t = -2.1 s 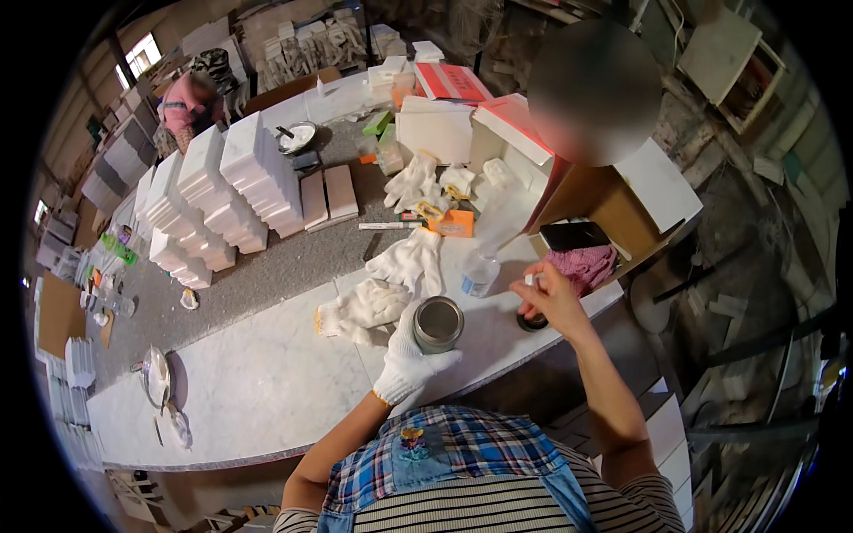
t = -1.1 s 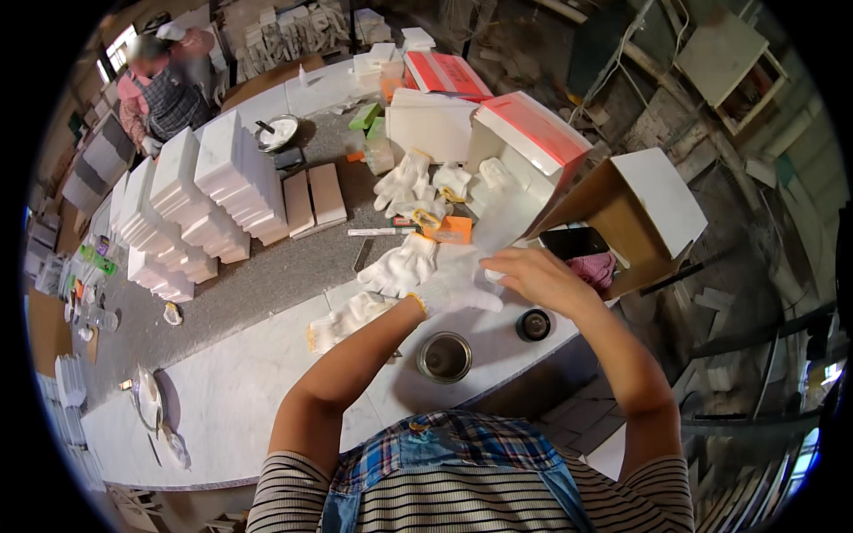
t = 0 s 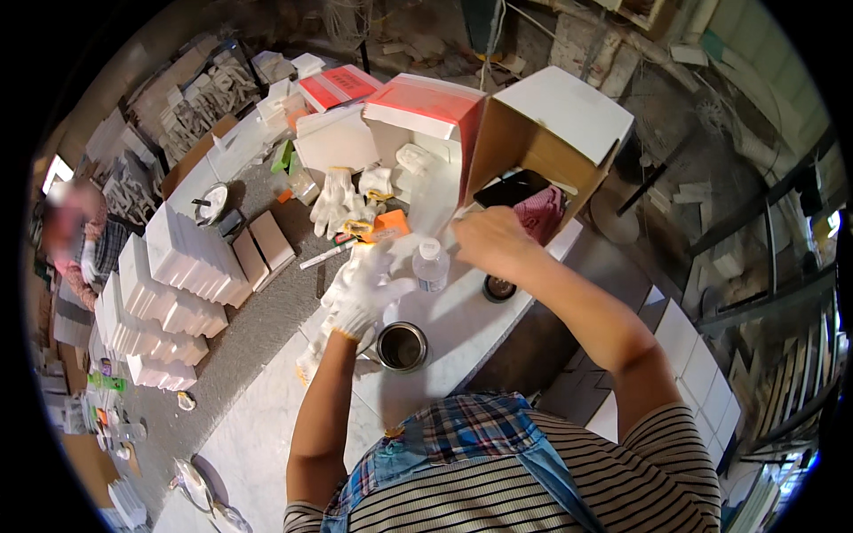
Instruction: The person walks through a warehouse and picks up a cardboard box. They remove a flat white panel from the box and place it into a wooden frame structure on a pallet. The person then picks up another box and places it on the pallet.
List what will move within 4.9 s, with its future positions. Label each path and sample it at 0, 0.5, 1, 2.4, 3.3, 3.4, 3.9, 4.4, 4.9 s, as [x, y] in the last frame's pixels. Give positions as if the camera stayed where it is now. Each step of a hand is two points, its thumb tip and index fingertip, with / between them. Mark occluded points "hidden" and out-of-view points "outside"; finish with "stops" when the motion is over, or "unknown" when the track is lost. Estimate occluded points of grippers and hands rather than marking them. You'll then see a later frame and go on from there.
green metal thermos: [401, 346] [401, 346] [426, 339] [394, 281] [398, 286] stops
round thermos lid: [500, 286] [501, 284] [476, 308] [386, 251] [384, 264] stops
left hand: [409, 286]/[387, 244] [430, 389]/[396, 330] [448, 366]/[415, 316] [425, 304]/[388, 259] [487, 290]/[482, 282] [501, 298]/[495, 286] [425, 375]/[417, 365] [423, 371]/[416, 359] [418, 368]/[412, 356]
right hand: [462, 256]/[464, 235] [502, 311]/[506, 263] [494, 328]/[465, 275] [400, 292]/[370, 248] [493, 324]/[488, 310] [495, 290]/[498, 263] [488, 210]/[522, 204] [492, 212]/[524, 200] [490, 208]/[517, 198]

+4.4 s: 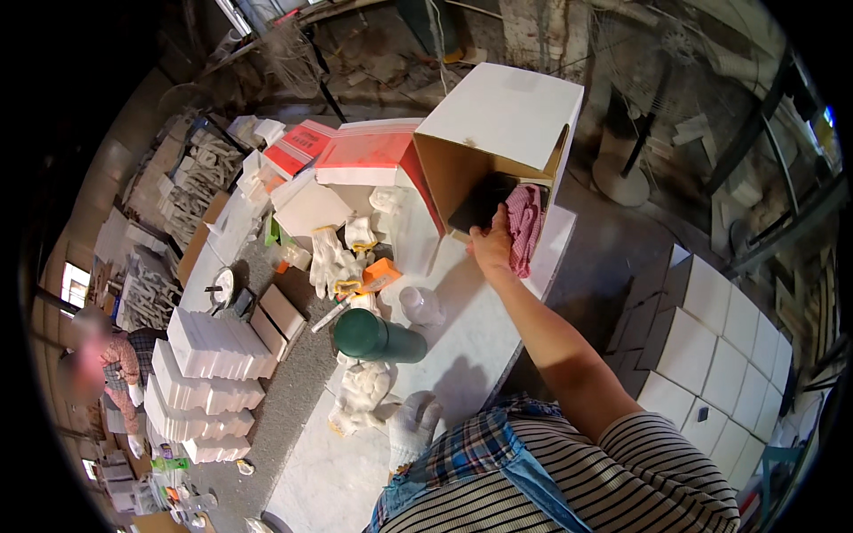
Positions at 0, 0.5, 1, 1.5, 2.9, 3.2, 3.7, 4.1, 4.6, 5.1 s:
white work glove with yellow cuff: [360, 397] [360, 397] [360, 397] [360, 397] [360, 397] [360, 397] [360, 397] [357, 401] [370, 413] outside
left hand: [438, 407]/[430, 396] [434, 405]/[427, 395] [432, 405]/[425, 395] [433, 405]/[426, 395] [387, 421]/[345, 402] [388, 423]/[343, 403] [363, 422]/[360, 417] [359, 430]/[348, 431] [359, 426]/[352, 426] outside
right hand: [473, 230]/[503, 205] [470, 225]/[497, 204] [469, 227]/[490, 202] [467, 226]/[491, 202] [469, 234]/[497, 208] [468, 235]/[495, 209] [465, 235]/[491, 211] [484, 333]/[474, 325] [462, 444]/[450, 442] outside

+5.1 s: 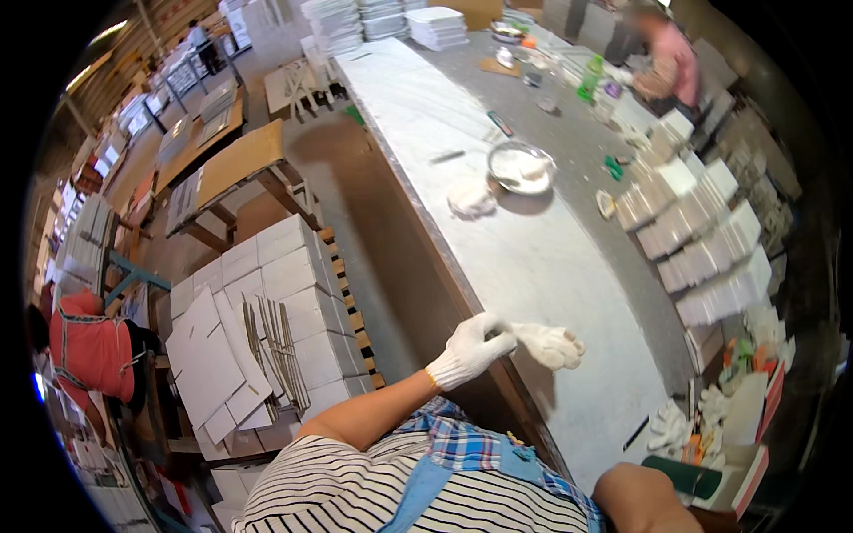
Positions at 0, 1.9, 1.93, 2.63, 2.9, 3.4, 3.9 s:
white work glove with yellow cuff: [546, 344] [217, 113] [213, 116] [205, 125] [204, 121] [200, 116] [185, 103]
left hand: [509, 340]/[505, 339] [222, 131]/[224, 130] [219, 133]/[221, 131] [206, 134]/[206, 134] [205, 134]/[206, 136] [210, 110]/[206, 115] [196, 104]/[194, 109]
right hand: outside [241, 104]/[232, 102] [241, 108]/[229, 106] [226, 122]/[209, 123] [221, 117]/[212, 119] [210, 122]/[209, 133] [193, 109]/[191, 114]

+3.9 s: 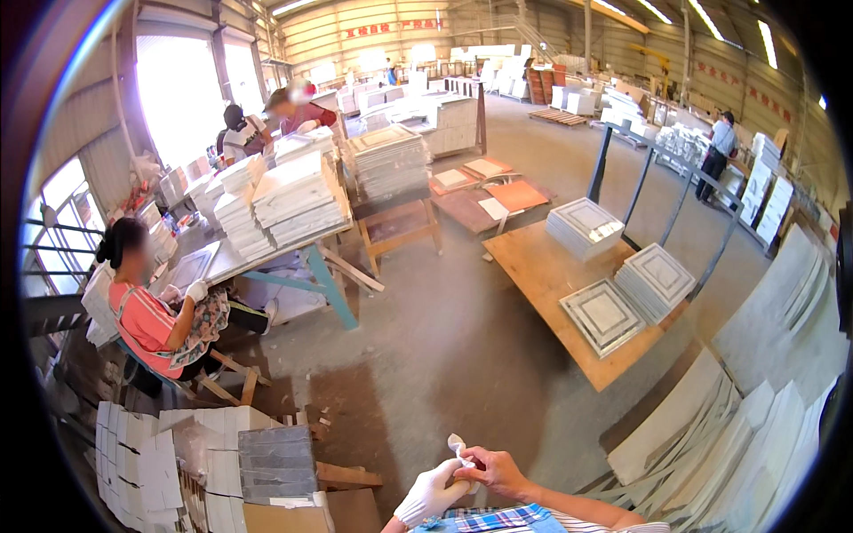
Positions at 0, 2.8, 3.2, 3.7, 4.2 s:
white work glove with yellow cuff: [461, 454] [489, 156] [499, 137] [499, 135] [515, 145]
left hand: [468, 483]/[466, 469] [485, 155]/[484, 159] [499, 142]/[499, 146] [496, 136]/[497, 139] [512, 136]/[509, 138]
right hand: [457, 473]/[460, 457] [525, 78]/[524, 79] [489, 135]/[490, 133] [490, 137]/[491, 134] [506, 152]/[505, 152]

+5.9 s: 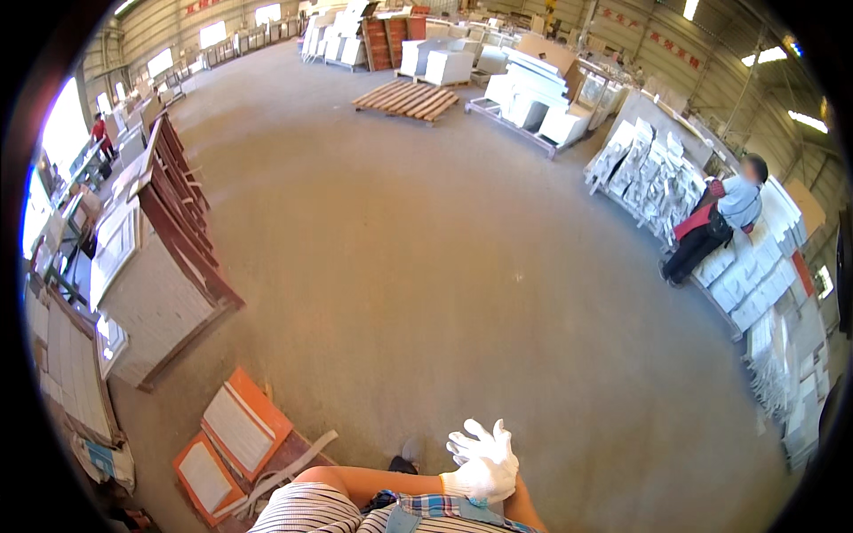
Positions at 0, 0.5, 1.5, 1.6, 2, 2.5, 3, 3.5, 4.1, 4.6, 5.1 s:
white work glove with yellow cuff: [485, 444] [532, 316] hidden hidden hidden hidden hidden hidden hidden hidden hidden
left hand: [503, 470]/[498, 459] [516, 339]/[515, 328] [519, 165]/[514, 167] [517, 159]/[513, 161] [517, 121]/[515, 122] [533, 102]/[533, 103] [544, 98]/[542, 100] [540, 86]/[538, 89] [540, 65]/[539, 71] stops
right hand: [497, 423]/[464, 427] [523, 298]/[514, 301] [493, 195]/[493, 200] [496, 188]/[496, 192] [487, 141]/[484, 143] [512, 107]/[504, 104] [536, 110]/[534, 110] [555, 98]/[553, 100] [563, 77]/[562, 80] [581, 73]/[584, 74] [584, 74]/[587, 71]

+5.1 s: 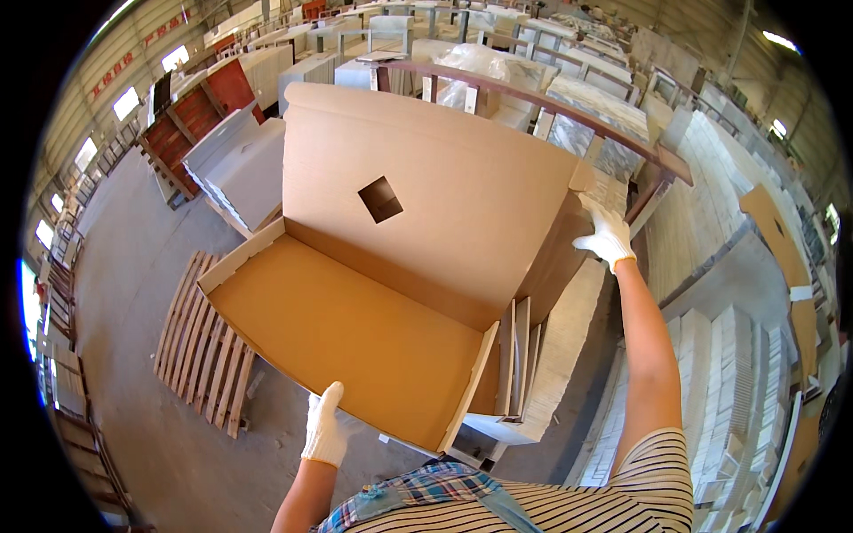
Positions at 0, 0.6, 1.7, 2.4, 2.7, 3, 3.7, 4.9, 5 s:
stack of open cardboard boxes: [400, 273] [400, 278] [418, 303] [382, 283] [336, 309] [288, 368] [203, 421] [165, 417] [153, 411]
left hand: [337, 387]/[336, 373] [336, 395]/[334, 382] [319, 387]/[320, 378] [275, 415]/[295, 402] [273, 450]/[290, 436] [250, 473]/[268, 459] [184, 482]/[200, 470] [160, 481]/[168, 466] [151, 474]/[159, 459]
right hand: [578, 242]/[591, 205] [569, 249]/[574, 233] [576, 281]/[574, 284] [572, 277]/[572, 276] [502, 330]/[501, 319] [258, 481]/[254, 457] [119, 484]/[122, 478] [109, 421]/[114, 416] [103, 408]/[107, 403]

